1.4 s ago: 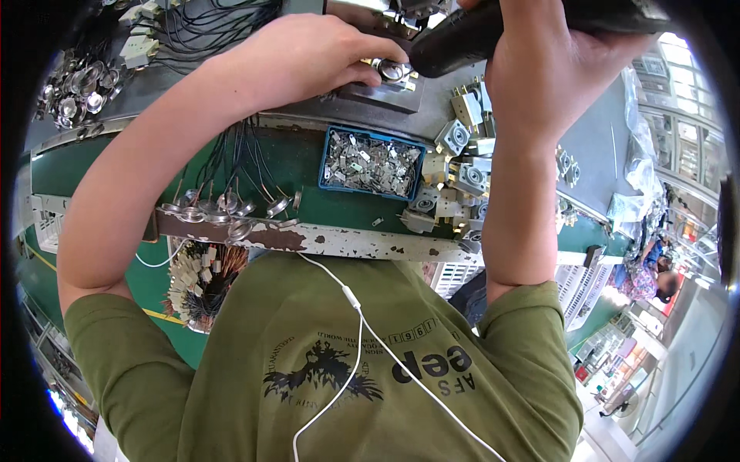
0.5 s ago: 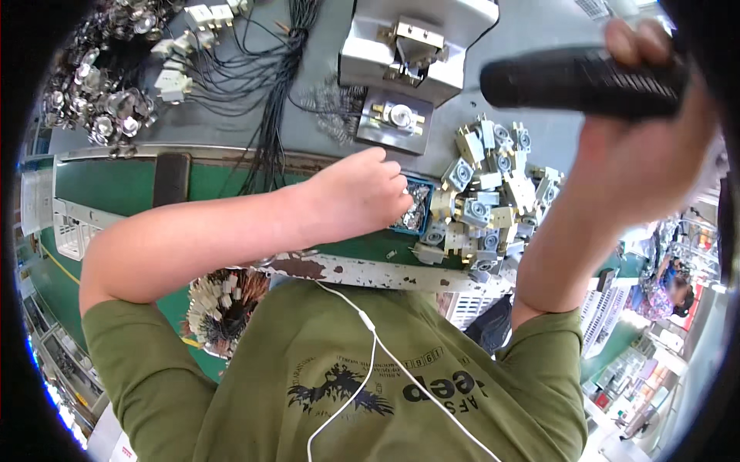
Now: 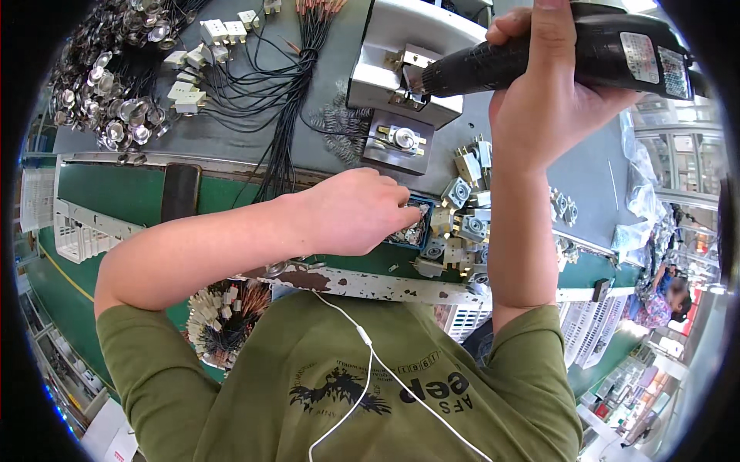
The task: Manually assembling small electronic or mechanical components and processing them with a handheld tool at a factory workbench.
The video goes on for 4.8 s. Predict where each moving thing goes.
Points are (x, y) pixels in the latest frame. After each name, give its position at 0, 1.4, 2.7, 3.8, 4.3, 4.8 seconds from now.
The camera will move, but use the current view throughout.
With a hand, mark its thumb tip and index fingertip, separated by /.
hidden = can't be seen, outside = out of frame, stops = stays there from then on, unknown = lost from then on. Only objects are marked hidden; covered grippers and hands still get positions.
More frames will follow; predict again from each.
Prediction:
black electric screwdriver: (555, 55) (508, 86) (421, 102) (563, 110) (537, 58) (537, 58)
thermostat assembly with metal disc and black lead: (402, 139) (408, 138) (410, 130) (395, 157) hidden hidden
thermostat housing with brass terminals: hidden hidden hidden hidden (529, 159) (398, 139)
left hand: (384, 227)/(396, 220) (385, 148)/(381, 139) (371, 145)/(356, 122) (372, 165)/(401, 147) (299, 93)/(300, 76) (310, 104)/(323, 88)
right hand: outside (537, 26)/(542, 4) (378, 3)/outside (580, 63)/(679, 95) (536, 169)/(527, 145) (406, 152)/(398, 125)

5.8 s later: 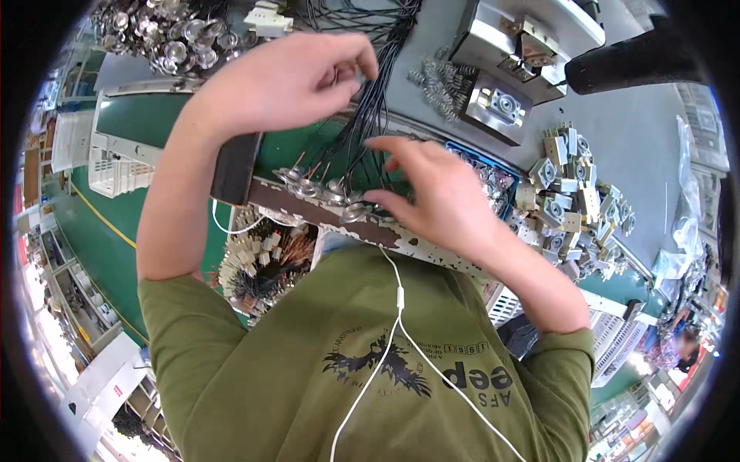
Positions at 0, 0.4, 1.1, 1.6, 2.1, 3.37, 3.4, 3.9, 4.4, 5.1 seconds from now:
round metal capsule with black lead: hidden hidden hidden (411, 194) (355, 169) hidden hidden hidden (529, 154) (529, 149)
small coil spring: hidden hidden hidden hidden hidden hidden hidden (468, 119) (513, 150) (485, 138)
left hand: (348, 84)/(361, 71) (322, 147)/(340, 148) (312, 129)/(298, 122) (350, 130)/(329, 108) (361, 113)/(342, 117) (490, 103)/(493, 95) (490, 101)/(492, 95) (484, 139)/(490, 124) (455, 135)/(491, 134) (477, 133)/(478, 123)
right hand: (387, 190)/(377, 146) (417, 185)/(405, 145) (385, 176)/(352, 159) (418, 159)/(404, 152) (410, 180)/(388, 151) (474, 192)/(473, 170) (474, 193)/(473, 170) (494, 192)/(501, 161) (514, 165)/(515, 139) (518, 158)/(509, 134)

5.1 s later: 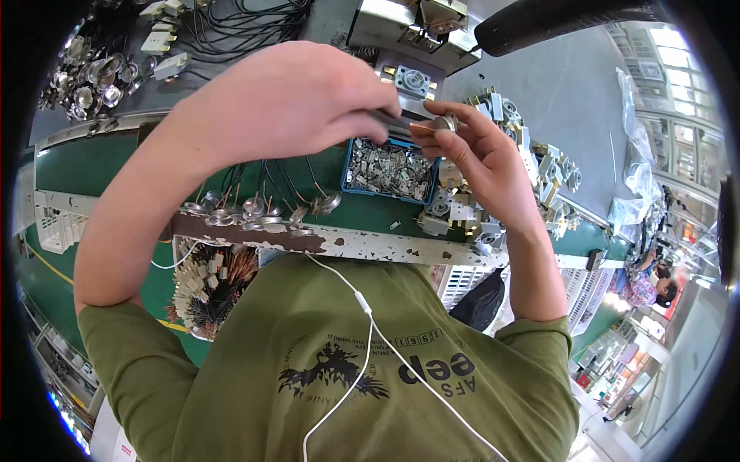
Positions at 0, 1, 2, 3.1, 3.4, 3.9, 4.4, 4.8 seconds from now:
black electric screwdriver: (555, 18) (555, 18) (555, 18) (555, 18) (532, 25) (599, 32) outside outside
round metal capsule with black lead: (446, 124) (462, 93) (425, 104) (404, 84) (403, 84) (408, 85) stops
left hand: (379, 118)/(382, 107) (385, 126)/(379, 122) (376, 121)/(358, 102) (392, 93)/(403, 70) (392, 90)/(407, 68) (394, 92)/(408, 72) (393, 93)/(408, 75) (388, 93)/(406, 77)
right hand: (437, 135)/(425, 111) (460, 102)/(446, 78) (411, 129)/(428, 83) (577, 99)/(593, 71) unknown

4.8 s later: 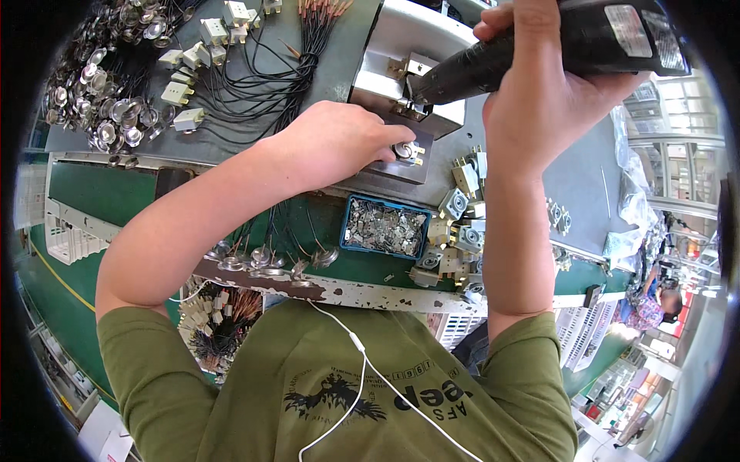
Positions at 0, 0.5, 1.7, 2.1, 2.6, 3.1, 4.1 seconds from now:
black electric screwdriver: (543, 49) (551, 95) (489, 111) (464, 120) (561, 109) (558, 67) (461, 82)
left hand: (383, 156)/(400, 140) (390, 158)/(401, 135) (382, 153)/(392, 131) (382, 154)/(397, 132) (364, 232)/(366, 229) (369, 234)/(381, 229) (379, 156)/(374, 149)
right hand: outside (532, 26)/(570, 23) (491, 46)/(510, 34) (527, 59)/(540, 46) (631, 79)/(633, 64) (574, 9)/(582, 16) outside

